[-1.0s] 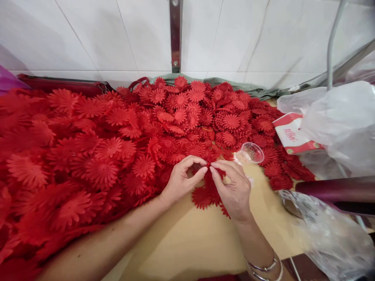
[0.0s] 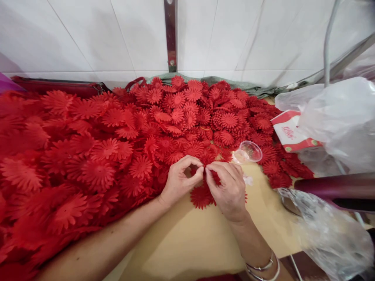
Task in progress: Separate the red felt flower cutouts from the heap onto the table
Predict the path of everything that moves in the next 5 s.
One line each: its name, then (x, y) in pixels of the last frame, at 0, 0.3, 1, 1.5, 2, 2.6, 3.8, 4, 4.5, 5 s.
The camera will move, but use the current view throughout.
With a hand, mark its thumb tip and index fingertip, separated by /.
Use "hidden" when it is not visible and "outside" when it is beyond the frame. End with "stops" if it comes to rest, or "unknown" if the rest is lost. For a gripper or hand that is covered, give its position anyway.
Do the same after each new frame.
right hand: (209, 169)/(206, 170) (209, 170)/(205, 171) (209, 169)/(205, 169) (209, 168)/(207, 170) (208, 170)/(205, 170) (210, 169)/(208, 170) (209, 168)/(205, 166) (210, 168)/(203, 163) (209, 168)/(204, 165) (210, 168)/(204, 166)

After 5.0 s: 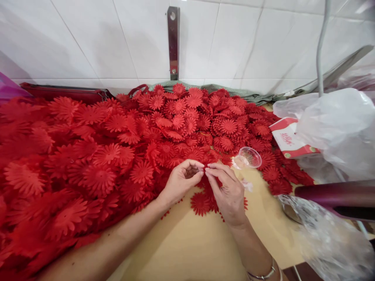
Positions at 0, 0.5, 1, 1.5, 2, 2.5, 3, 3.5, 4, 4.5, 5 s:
stack of red felt flowers: (205, 172) (205, 173) (213, 173) (219, 170) (208, 172) (204, 167) (204, 170) (208, 172) (208, 171) (210, 170) (216, 166)
left hand: (207, 173)/(203, 169) (206, 171)/(204, 170) (202, 170)/(199, 171) (194, 165)/(192, 166) (208, 175)/(207, 174) (207, 171)/(200, 176) (207, 172)/(198, 179) (207, 174)/(206, 176) (207, 172)/(204, 178) (207, 172)/(203, 179) (201, 165)/(198, 173)
right hand: (210, 174)/(205, 171) (208, 173)/(206, 171) (219, 168)/(216, 167) (229, 165)/(229, 166) (218, 168)/(215, 166) (212, 171)/(213, 162) (207, 174)/(205, 170) (214, 169)/(211, 167) (210, 172)/(207, 169) (212, 172)/(212, 172) (221, 168)/(223, 165)

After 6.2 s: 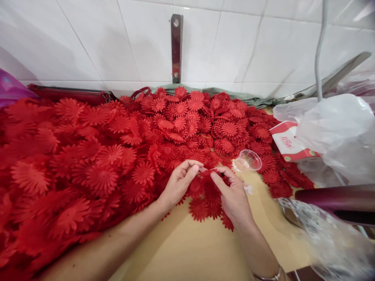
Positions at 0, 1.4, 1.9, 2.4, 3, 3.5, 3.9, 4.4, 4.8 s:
stack of red felt flowers: (210, 172) (222, 171) (225, 180) (216, 177) (225, 173) (211, 169) (212, 172) (214, 180) (221, 176)
left hand: (201, 167)/(204, 168) (201, 166)/(198, 167) (199, 171)/(202, 166) (211, 182)/(207, 179) (202, 175)/(193, 155) (204, 175)/(205, 166) (207, 178)/(206, 166) (208, 178)/(207, 178) (195, 165)/(193, 162)
right hand: (212, 173)/(211, 172) (224, 168)/(222, 169) (234, 165)/(226, 167) (230, 169)/(220, 171) (232, 168)/(222, 156) (210, 173)/(206, 163) (209, 174)/(204, 171) (210, 174)/(206, 178) (226, 167)/(218, 171)

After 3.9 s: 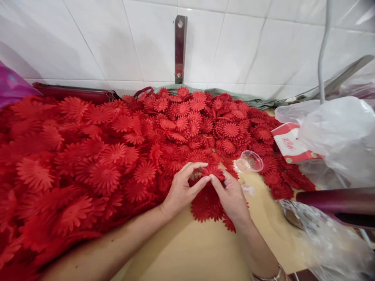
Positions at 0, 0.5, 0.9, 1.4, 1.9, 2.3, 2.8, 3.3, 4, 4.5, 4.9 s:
stack of red felt flowers: (213, 173) (216, 180) (222, 176) (213, 171) (211, 170) (204, 163) (210, 169) (200, 159) (207, 170) (207, 169) (201, 164)
red felt flower cutout: hidden hidden (202, 160) (195, 217) stops
left hand: (208, 178)/(208, 166) (210, 178)/(209, 178) (197, 165)/(195, 162) (209, 178)/(208, 167) (206, 173)/(203, 171) (201, 166)/(197, 164) (206, 171)/(202, 169) (197, 163)/(192, 162) (209, 176)/(205, 172) (210, 177)/(208, 175) (205, 170)/(202, 173)
right hand: (210, 174)/(205, 171) (211, 174)/(208, 178) (228, 168)/(220, 171) (211, 175)/(207, 173) (216, 174)/(213, 176) (217, 172)/(218, 159) (212, 174)/(215, 159) (220, 173)/(217, 172) (208, 176)/(213, 164) (211, 176)/(212, 172) (224, 170)/(228, 171)

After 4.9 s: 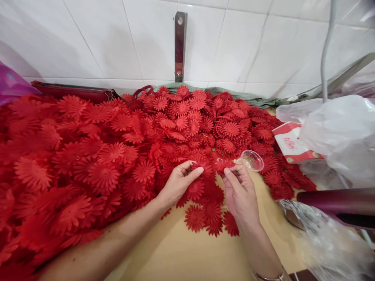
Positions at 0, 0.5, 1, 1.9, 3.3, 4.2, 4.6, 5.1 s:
red felt flower cutout: (223, 165) (218, 168) (214, 172) (213, 166) (217, 175) (216, 169) stops
left hand: (205, 170)/(202, 173) (199, 165)/(197, 164) (196, 162)/(197, 163) (206, 171)/(203, 163) (199, 164)/(196, 165) (198, 163)/(196, 163) (197, 162)/(195, 162) (196, 161)/(194, 161)
right hand: (224, 169)/(228, 171) (218, 170)/(223, 159) (214, 171)/(216, 165) (215, 172)/(218, 168) (218, 170)/(224, 163) (219, 170)/(217, 174) unknown

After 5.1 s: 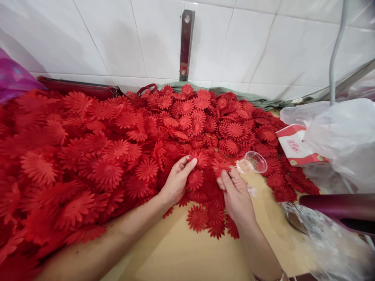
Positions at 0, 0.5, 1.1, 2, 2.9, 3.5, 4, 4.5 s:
stack of red felt flowers: (200, 159) (201, 159) (211, 169) (215, 168) (217, 166) (208, 166) (223, 167) (225, 165)
left hand: (200, 161)/(197, 161) (200, 162)/(197, 163) (212, 175)/(206, 175) (212, 176)/(211, 163) (198, 162)/(193, 151) (210, 172)/(201, 176) (208, 168)/(205, 170) (201, 163)/(196, 154)
right hand: (221, 171)/(216, 175) (224, 178)/(216, 166) (219, 172)/(221, 172) (219, 171)/(223, 166) (224, 169)/(228, 163) (214, 176)/(219, 166) (228, 169)/(227, 167) (230, 166)/(226, 165)

